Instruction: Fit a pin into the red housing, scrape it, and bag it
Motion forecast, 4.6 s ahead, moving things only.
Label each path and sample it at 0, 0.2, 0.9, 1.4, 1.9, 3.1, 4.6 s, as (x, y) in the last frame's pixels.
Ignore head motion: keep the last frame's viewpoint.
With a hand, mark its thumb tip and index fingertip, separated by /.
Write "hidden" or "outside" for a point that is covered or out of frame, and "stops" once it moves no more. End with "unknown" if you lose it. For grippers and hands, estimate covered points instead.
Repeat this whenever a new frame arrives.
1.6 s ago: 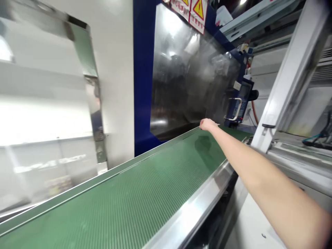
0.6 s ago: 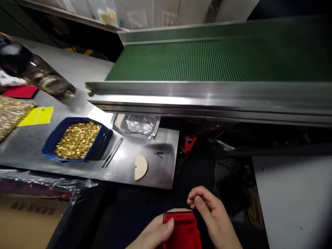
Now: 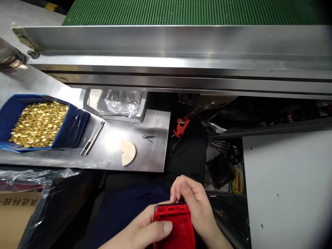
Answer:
red and black plastic housing: (174, 227) (175, 229) (177, 230) (175, 228) (174, 224) (171, 227) (158, 233)
small metal nail clipper: (149, 138) (149, 138) (149, 138) (149, 138) (149, 138) (149, 138) (172, 208)
left hand: (174, 223)/(184, 213) (174, 224)/(183, 213) (174, 222)/(180, 218) (173, 217)/(177, 214) (175, 217)/(181, 206) (171, 236)/(183, 203) (142, 244)/(173, 199)
right hand: (181, 180)/(178, 203) (183, 181)/(178, 203) (187, 181)/(182, 202) (188, 179)/(180, 198) (187, 177)/(178, 194) (171, 154)/(169, 155) (173, 215)/(172, 208)

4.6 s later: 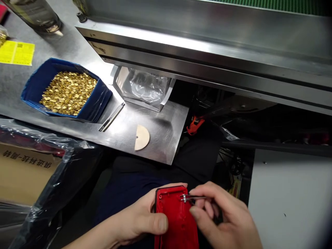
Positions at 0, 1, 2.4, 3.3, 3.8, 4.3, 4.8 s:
red and black plastic housing: (176, 218) (178, 219) (171, 221) (168, 218) (167, 198) (174, 200) (176, 205)
small metal nail clipper: (191, 199) (192, 192) (181, 201) (165, 129) stops
left hand: (167, 224)/(188, 190) (175, 226)/(185, 183) (177, 219)/(188, 201) (159, 215)/(179, 186) (173, 183)/(170, 176) (169, 167)/(177, 174) (177, 182)/(186, 185)
right hand: (191, 205)/(191, 198) (192, 199)/(190, 196) (185, 206)/(179, 195) (162, 134)/(166, 129) (171, 237)/(171, 219) (179, 216)/(174, 220) (174, 207)/(171, 216)

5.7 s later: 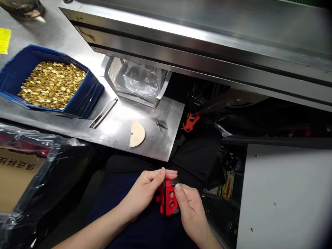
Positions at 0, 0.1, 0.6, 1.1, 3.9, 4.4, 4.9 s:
red and black plastic housing: (170, 196) (168, 194) (145, 174) (136, 176) (162, 185) (127, 201) (114, 209)
left hand: (169, 168)/(178, 176) (169, 170)/(177, 173) (139, 153)/(153, 155) (132, 170)/(143, 154) (142, 167)/(150, 159) (113, 162)/(140, 160) (90, 182)/(123, 168)
right hand: (177, 185)/(175, 209) (177, 180)/(174, 204) (145, 190)/(143, 193) (136, 192)/(128, 198) (167, 162)/(156, 166) (143, 174)/(132, 182) (127, 140)/(141, 125)

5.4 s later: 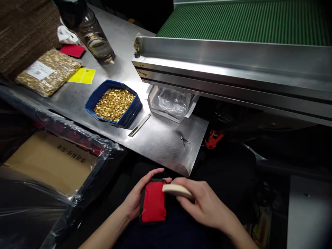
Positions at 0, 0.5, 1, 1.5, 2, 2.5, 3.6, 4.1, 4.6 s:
red and black plastic housing: (154, 202) (156, 198) (157, 195) (158, 191) (157, 192) (158, 189) (158, 188) (160, 187) (160, 186)
beige half-round scraper: (177, 191) (163, 206) (171, 199) (166, 196) (159, 200) (170, 196) (166, 188) (169, 194) (170, 186)
left hand: (152, 172)/(162, 170) (159, 172)/(168, 173) (158, 170)/(168, 170) (158, 168)/(165, 172) (159, 169)/(165, 172) (160, 167)/(166, 171) stops
right hand: (179, 196)/(170, 187) (171, 212)/(171, 207) (172, 201)/(174, 202) (169, 200)/(171, 199) (168, 203)/(169, 201) (172, 198)/(173, 198) (169, 194)/(170, 193) (170, 194)/(172, 194) (173, 194)/(174, 193)

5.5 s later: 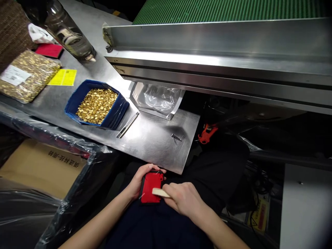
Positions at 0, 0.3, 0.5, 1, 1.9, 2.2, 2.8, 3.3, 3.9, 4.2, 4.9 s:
red and black plastic housing: (151, 187) (150, 189) (145, 189) (127, 196) outside (95, 244) (114, 229) (119, 219) (112, 235) outside (132, 228)
beige half-round scraper: (161, 193) (161, 190) (155, 189) (166, 170) (152, 144) stops
orange air blow gun: (207, 133) (207, 133) (207, 133) (207, 133) (204, 136) (203, 138) (175, 206) (167, 207) (167, 214) (182, 194) (195, 156)
left hand: (153, 165)/(159, 170) (153, 165)/(159, 170) (153, 166)/(159, 171) (150, 165)/(157, 171) (128, 189)/(153, 178) (128, 187)/(148, 174) (131, 197)/(145, 173) (133, 192)/(145, 173) (136, 216)/(150, 178) (118, 242)/(148, 178) (140, 216)/(160, 184)
right hand: (163, 195)/(166, 194) (162, 194)/(165, 191) (161, 194)/(164, 191) (169, 171)/(174, 173) (207, 135)/(204, 128) (209, 140)/(201, 132) (187, 208)/(185, 200) (180, 207)/(183, 206) (180, 215)/(186, 211) (196, 198)/(202, 200) unknown

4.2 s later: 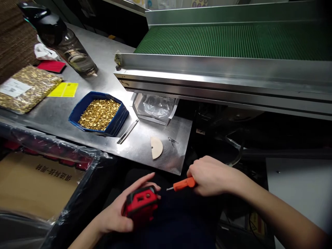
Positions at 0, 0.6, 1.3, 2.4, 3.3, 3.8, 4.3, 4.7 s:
red and black plastic housing: (142, 205) (152, 196) (139, 188) (181, 153) (186, 148) stops
orange air blow gun: (184, 184) (192, 154) (196, 139) (204, 133) stops
small clear plastic bag: hidden hidden hidden hidden (161, 106) (191, 154) (206, 162) (195, 163)
left hand: (133, 227)/(152, 175) (145, 216)/(164, 181) (132, 180)/(148, 171) (158, 152)/(158, 150) (155, 121)/(155, 123) (179, 169)/(185, 165) (192, 174)/(195, 169) (190, 155)/(185, 162)

